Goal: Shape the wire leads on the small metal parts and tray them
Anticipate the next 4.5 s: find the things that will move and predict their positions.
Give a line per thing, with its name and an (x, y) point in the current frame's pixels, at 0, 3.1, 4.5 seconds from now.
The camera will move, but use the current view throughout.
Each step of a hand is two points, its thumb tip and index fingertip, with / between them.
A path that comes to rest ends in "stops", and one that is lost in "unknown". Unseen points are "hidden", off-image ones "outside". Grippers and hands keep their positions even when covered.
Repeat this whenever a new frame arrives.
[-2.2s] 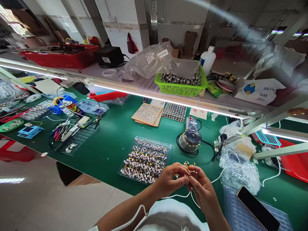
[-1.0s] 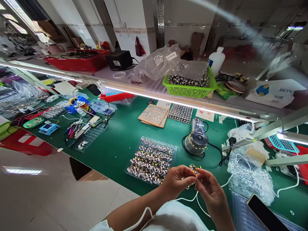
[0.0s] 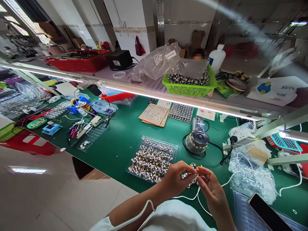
small metal part with wire leads: (185, 176) (190, 182) (206, 184)
left hand: (196, 177)/(196, 174) (192, 179)/(190, 175) (215, 185)/(216, 180)
right hand: (199, 178)/(199, 169) (205, 189)/(203, 185) (217, 182)/(215, 186)

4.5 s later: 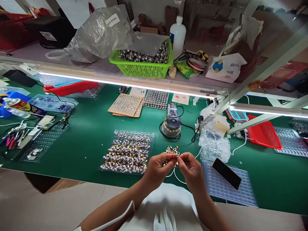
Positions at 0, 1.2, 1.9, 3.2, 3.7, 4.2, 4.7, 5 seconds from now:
small metal part with wire leads: (169, 162) (172, 159) (172, 160) (167, 171) (162, 164) hidden hidden hidden
left hand: (176, 161)/(179, 156) (173, 157)/(169, 154) (171, 159)/(171, 157) (170, 166)/(170, 166) (159, 160)/(154, 160) (141, 151)/(140, 150) (138, 150)/(139, 150) (137, 144)/(138, 145)
right hand: (179, 158)/(178, 162) (178, 160)/(176, 154) (176, 159)/(175, 157) (172, 167)/(173, 165) (163, 160)/(164, 163) (175, 141)/(175, 140) (178, 126)/(179, 129) (175, 135)/(174, 137)

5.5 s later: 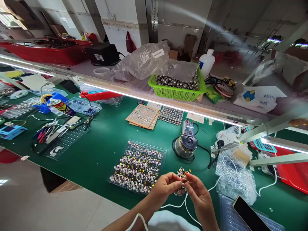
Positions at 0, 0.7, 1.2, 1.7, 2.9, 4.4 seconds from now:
small metal part with wire leads: (182, 185) (192, 202) (185, 194) (193, 196) (182, 188) (191, 194)
left hand: (182, 183)/(182, 184) (198, 204)/(200, 193) (196, 200)/(197, 196) (193, 192)/(193, 185) (185, 187)/(188, 185) (192, 190)/(191, 185)
right hand: (187, 185)/(186, 174) (198, 197)/(199, 185) (195, 200)/(195, 185) (198, 193)/(197, 182) (192, 191)/(192, 180) (198, 201)/(197, 204)

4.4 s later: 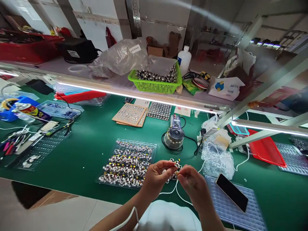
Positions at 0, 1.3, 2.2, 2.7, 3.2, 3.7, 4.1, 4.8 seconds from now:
small metal part with wire leads: (174, 172) (170, 175) (136, 159) (164, 168) (170, 174) (169, 169) (173, 174) (173, 176)
left hand: (175, 169)/(175, 165) (178, 172)/(182, 168) (139, 157)/(138, 156) (168, 169)/(164, 161) (178, 176)/(176, 165) (175, 172)/(171, 163) (173, 173)/(171, 168) (173, 172)/(174, 171)
right hand: (179, 175)/(179, 178) (181, 168)/(180, 170) (134, 135)/(136, 131) (172, 171)/(168, 167) (177, 178)/(174, 172) (177, 174)/(176, 167) (178, 174)/(177, 172) (177, 173)/(177, 173)

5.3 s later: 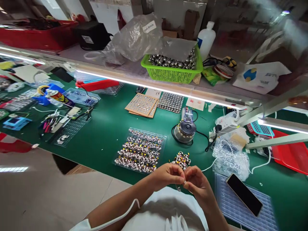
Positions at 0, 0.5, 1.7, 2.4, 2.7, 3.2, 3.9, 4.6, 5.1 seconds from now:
small metal part with wire leads: (180, 186) (181, 165) hidden hidden hidden hidden hidden hidden hidden
small metal part with wire leads: hidden hidden (181, 169) (186, 188) (186, 177) (186, 173) (189, 168) (178, 166) (177, 166)
left hand: (185, 181)/(183, 182) (156, 152)/(155, 151) (179, 167)/(180, 165) (186, 186)/(184, 184) (187, 176)/(184, 171) (185, 169)/(188, 170) (191, 169)/(191, 167) (188, 167)/(189, 164) (186, 167)/(189, 164)
right hand: (185, 183)/(186, 177) (178, 163)/(178, 167) (193, 166)/(192, 152) (188, 178)/(184, 166) (189, 173)/(187, 165) (190, 172)/(190, 164) (191, 169)/(192, 161) (190, 167)/(189, 170) (190, 165)/(189, 169)

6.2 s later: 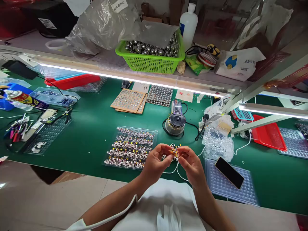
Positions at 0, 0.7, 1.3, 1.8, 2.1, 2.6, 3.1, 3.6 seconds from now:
small metal part with wire leads: (172, 156) (174, 158) (174, 165) (168, 160) (174, 157) hidden hidden hidden
small metal part with wire leads: hidden hidden hidden hidden hidden (136, 147) (160, 148) (177, 161)
left hand: (174, 155)/(171, 151) (174, 158)/(177, 157) (174, 163)/(173, 164) (156, 153)/(155, 152) (136, 144)/(135, 144) (138, 142)/(135, 143) (156, 146)/(158, 147) (178, 160)/(180, 162)
right hand: (179, 157)/(177, 151) (179, 156)/(177, 156) (175, 164)/(176, 159) (170, 159)/(170, 161) (173, 153)/(175, 157) (178, 127)/(177, 128) (177, 142)/(176, 137) (177, 165)/(179, 152)

